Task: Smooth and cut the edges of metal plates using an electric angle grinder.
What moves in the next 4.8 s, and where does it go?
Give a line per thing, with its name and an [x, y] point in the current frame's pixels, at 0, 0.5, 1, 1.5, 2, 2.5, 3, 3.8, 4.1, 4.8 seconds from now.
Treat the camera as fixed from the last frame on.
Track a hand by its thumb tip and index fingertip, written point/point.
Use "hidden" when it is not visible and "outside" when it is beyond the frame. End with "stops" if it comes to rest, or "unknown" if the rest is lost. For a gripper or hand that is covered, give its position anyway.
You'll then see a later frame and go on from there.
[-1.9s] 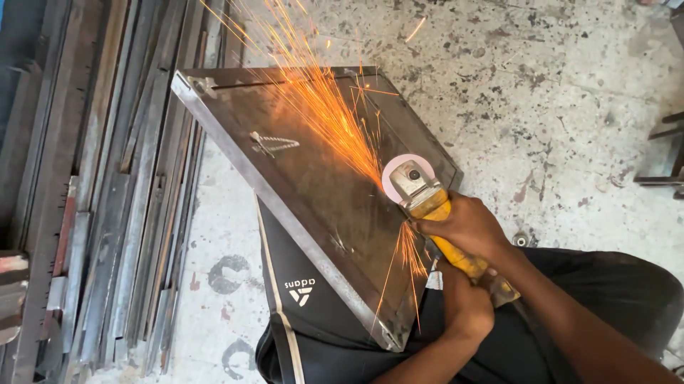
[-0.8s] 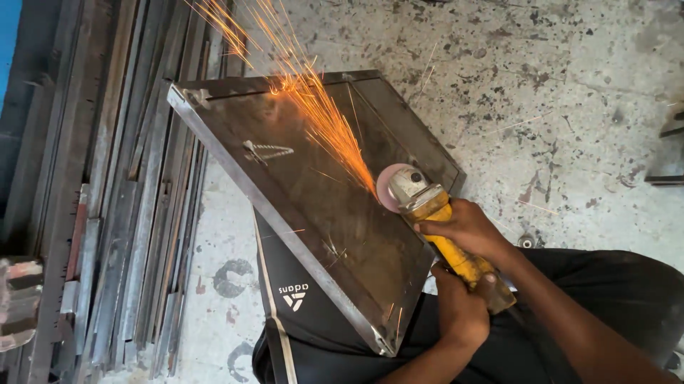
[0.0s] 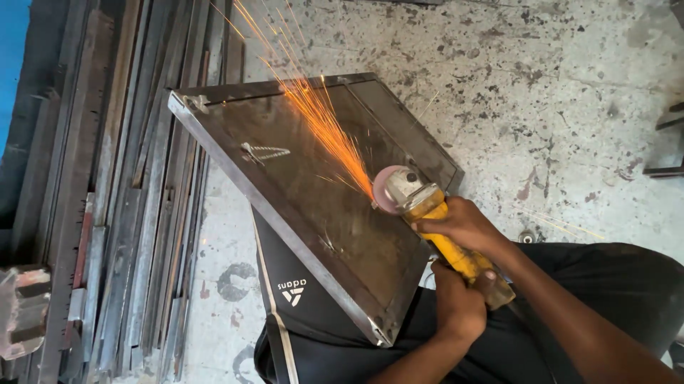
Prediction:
yellow angle grinder: [440, 230] [444, 234] [446, 237] [504, 208] [459, 192] [459, 186] [459, 175] [422, 114] [419, 111] [437, 114]
left hand: [491, 273]/[453, 256] [496, 277]/[454, 259] [502, 281]/[460, 262] [546, 286]/[505, 246] [483, 220]/[475, 219] [484, 216]/[460, 203] [491, 202]/[466, 191] [446, 133]/[413, 121] [445, 130]/[411, 117] [459, 122]/[433, 110]
right hand: [418, 231]/[422, 225] [422, 233]/[424, 224] [422, 235]/[429, 230] [494, 183]/[487, 189] [446, 175]/[453, 188] [445, 169]/[450, 182] [446, 159]/[450, 173] [414, 95]/[407, 103] [412, 91]/[408, 100] [433, 100]/[423, 107]

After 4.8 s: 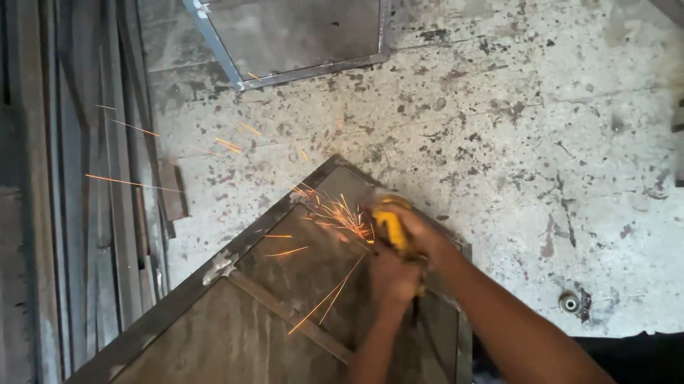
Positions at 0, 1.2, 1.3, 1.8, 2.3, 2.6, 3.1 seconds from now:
yellow angle grinder: [392, 233] [414, 210] [416, 210] [419, 215] [468, 241] stops
left hand: [422, 258]/[386, 239] [444, 236]/[420, 217] [446, 237]/[418, 219] [449, 244]/[426, 226] [491, 273]/[475, 252] [490, 276]/[475, 254] [493, 275]/[480, 257]
right hand: [382, 206]/[375, 213] [392, 196]/[408, 199] [394, 196]/[411, 200] [399, 198]/[411, 203] [447, 231]/[463, 232] stops

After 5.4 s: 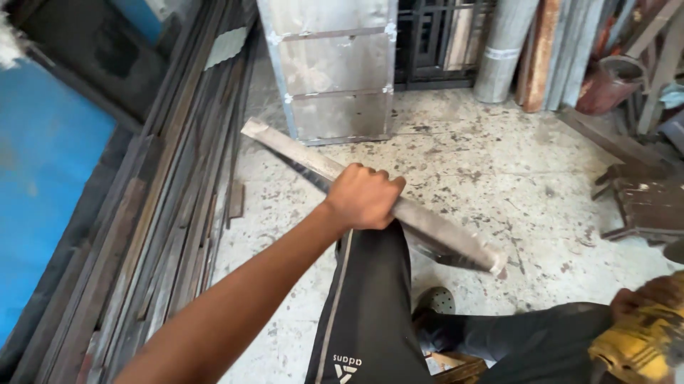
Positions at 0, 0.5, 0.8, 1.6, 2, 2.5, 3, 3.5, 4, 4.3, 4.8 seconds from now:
yellow angle grinder: hidden [632, 331] [630, 308] [583, 272] [574, 275] [592, 280] [585, 276] [575, 262] [569, 265] [570, 251] [597, 286]
framed steel panel: [385, 210] [363, 207] [365, 196] [366, 194] [359, 195] [345, 178] [359, 196] [360, 195] [360, 196] [374, 207] [396, 217]
left hand: [385, 211]/[386, 192] [395, 153]/[400, 134] [390, 131]/[390, 117] [348, 109]/[343, 104] [341, 115]/[343, 103] [323, 96]/[326, 84] [377, 105]/[341, 103] [382, 102]/[355, 102] [374, 106]/[364, 106] [380, 142]/[373, 117] [410, 187]/[413, 168]

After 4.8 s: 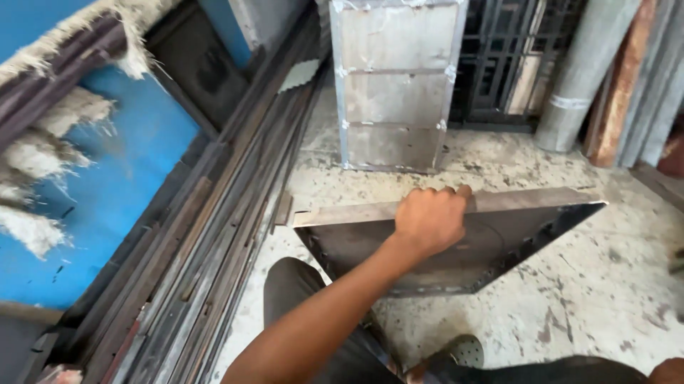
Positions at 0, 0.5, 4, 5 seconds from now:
framed steel panel: [438, 247] [434, 266] [511, 198] [383, 130]
left hand: [453, 216]/[459, 197] [483, 271]/[482, 226] [532, 174]/[524, 163] [357, 133]/[340, 149]
right hand: [671, 340]/[648, 334] outside unknown

